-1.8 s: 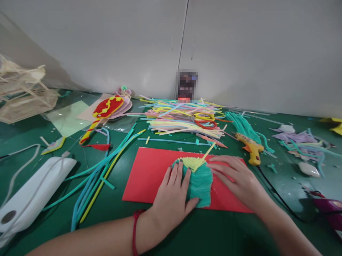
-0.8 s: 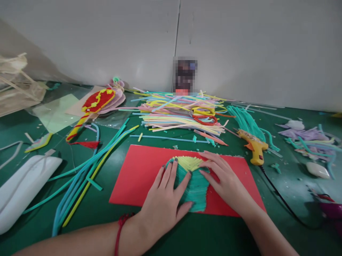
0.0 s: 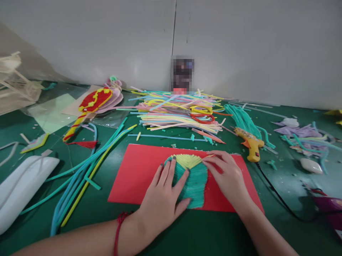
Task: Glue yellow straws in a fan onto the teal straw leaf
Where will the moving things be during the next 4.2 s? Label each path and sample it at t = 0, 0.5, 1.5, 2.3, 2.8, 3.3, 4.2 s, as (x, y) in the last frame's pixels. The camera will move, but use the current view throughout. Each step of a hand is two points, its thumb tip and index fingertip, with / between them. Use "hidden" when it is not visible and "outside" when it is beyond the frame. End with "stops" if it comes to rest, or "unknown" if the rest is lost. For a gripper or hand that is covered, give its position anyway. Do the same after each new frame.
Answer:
left hand: (189, 197)/(189, 170) (190, 198)/(190, 170) (191, 198)/(189, 170) (190, 198)/(189, 170) (191, 197)/(184, 170) (187, 189)/(185, 169) (186, 186)/(180, 165)
right hand: (208, 161)/(203, 161) (208, 167)/(202, 160) (202, 178)/(195, 168) (200, 181)/(189, 164) (196, 183)/(188, 166) stops

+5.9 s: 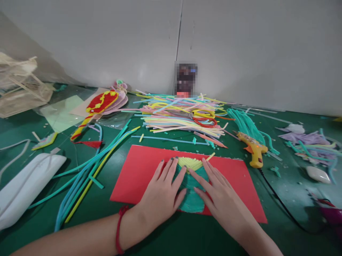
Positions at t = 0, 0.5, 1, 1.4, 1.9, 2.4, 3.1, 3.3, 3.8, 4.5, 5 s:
left hand: (186, 188)/(186, 168) (186, 189)/(187, 172) (185, 187)/(185, 172) (185, 187)/(184, 170) (184, 187)/(183, 170) (184, 185)/(181, 168) (183, 185)/(178, 164) (184, 186)/(177, 163) (188, 190)/(187, 169) (189, 200)/(197, 182) (193, 201)/(190, 171)

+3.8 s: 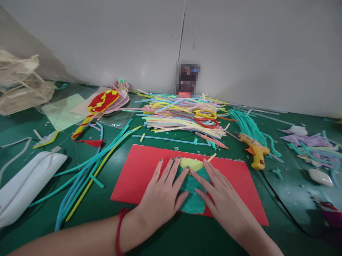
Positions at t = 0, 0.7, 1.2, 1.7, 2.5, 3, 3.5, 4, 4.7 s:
yellow hot glue gun: (256, 150) (256, 150) (256, 150) (256, 150) (256, 150) (256, 149) (267, 144) (259, 142) (233, 149)
left hand: (189, 190)/(188, 169) (190, 201)/(198, 183) (194, 202)/(191, 171) (193, 202)/(193, 175) (190, 197)/(193, 175) (189, 195)/(192, 174) (190, 194)/(193, 174) (190, 194)/(192, 174) (190, 202)/(193, 174)
right hand: (198, 188)/(190, 169) (204, 189)/(191, 172) (198, 189)/(190, 171) (203, 185)/(199, 165) (217, 163)/(210, 159) (254, 156)/(258, 157) (259, 153)/(259, 153) (245, 150)/(250, 150) (222, 155)/(229, 154)

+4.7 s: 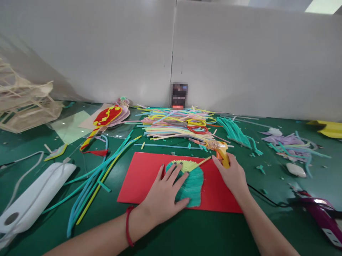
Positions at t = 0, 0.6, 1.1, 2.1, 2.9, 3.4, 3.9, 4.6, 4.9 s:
yellow hot glue gun: (220, 150) (209, 155) (209, 154) (208, 153) (204, 152) (203, 152) (209, 151) (211, 153) (210, 155)
pale yellow straw: (200, 164) (200, 164) (200, 164) (200, 164) (200, 164) (200, 164) (196, 160) (189, 145) (188, 145)
left hand: (188, 200)/(189, 174) (187, 195)/(188, 172) (179, 186)/(184, 166) (178, 185)/(185, 173) (165, 161)/(167, 156) (172, 156)/(174, 154) (182, 169)/(183, 169) (180, 160)/(180, 162) (179, 160)/(180, 162)
right hand: (212, 156)/(219, 156) (203, 165)/(208, 161) (204, 166)/(207, 161) (203, 163)/(209, 159) (201, 163)/(203, 158) (201, 162)/(202, 158) (206, 160)/(206, 157) (210, 164)/(216, 157) (212, 165)/(215, 157)

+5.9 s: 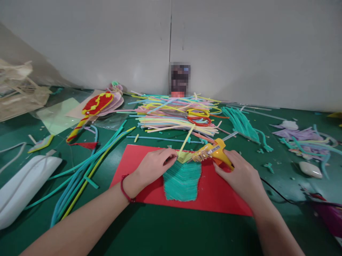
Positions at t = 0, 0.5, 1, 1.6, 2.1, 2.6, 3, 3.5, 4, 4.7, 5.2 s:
yellow hot glue gun: (214, 151) (216, 150) (215, 150) (217, 151) (220, 149) (224, 149) (224, 149) (230, 148) (244, 150) (244, 153) (244, 153)
pale yellow straw: (186, 139) (186, 140) (186, 140) (186, 140) (186, 140) (187, 139) (187, 140) (186, 141) (193, 148) (195, 157) (194, 156)
left hand: (176, 157)/(176, 158) (176, 157)/(176, 159) (176, 157)/(176, 159) (176, 157)/(176, 159) (176, 158)/(176, 159) (176, 158)/(176, 159) (177, 158)/(177, 159) (177, 157)/(176, 159) (178, 162)/(179, 163) (176, 165)/(180, 167) (176, 165)/(179, 166)
right hand: (217, 162)/(219, 152) (220, 162)/(221, 152) (219, 162)/(220, 153) (221, 162)/(221, 152) (224, 161)/(226, 152) (228, 161)/(230, 151) (228, 161)/(230, 151) (230, 159)/(233, 150) (238, 152)/(249, 153) (218, 153)/(215, 152) (199, 151)/(201, 155)

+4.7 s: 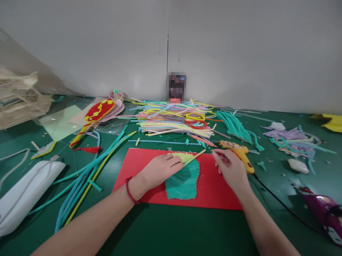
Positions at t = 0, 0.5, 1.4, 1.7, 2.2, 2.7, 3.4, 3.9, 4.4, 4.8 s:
left hand: (176, 166)/(180, 168) (177, 166)/(179, 167) (176, 165)/(180, 166) (174, 170)/(181, 165) (188, 184)/(185, 169) (187, 186)/(186, 169) (187, 186)/(186, 168) (186, 185)/(184, 167) stops
right hand: (214, 152)/(212, 152) (197, 152)/(200, 156) (195, 155)/(199, 157) (195, 156)/(198, 157) (197, 155)/(198, 157) (202, 155)/(197, 155) (202, 154)/(197, 154) (204, 155)/(198, 155) (199, 158)/(194, 159) (200, 156)/(194, 158)

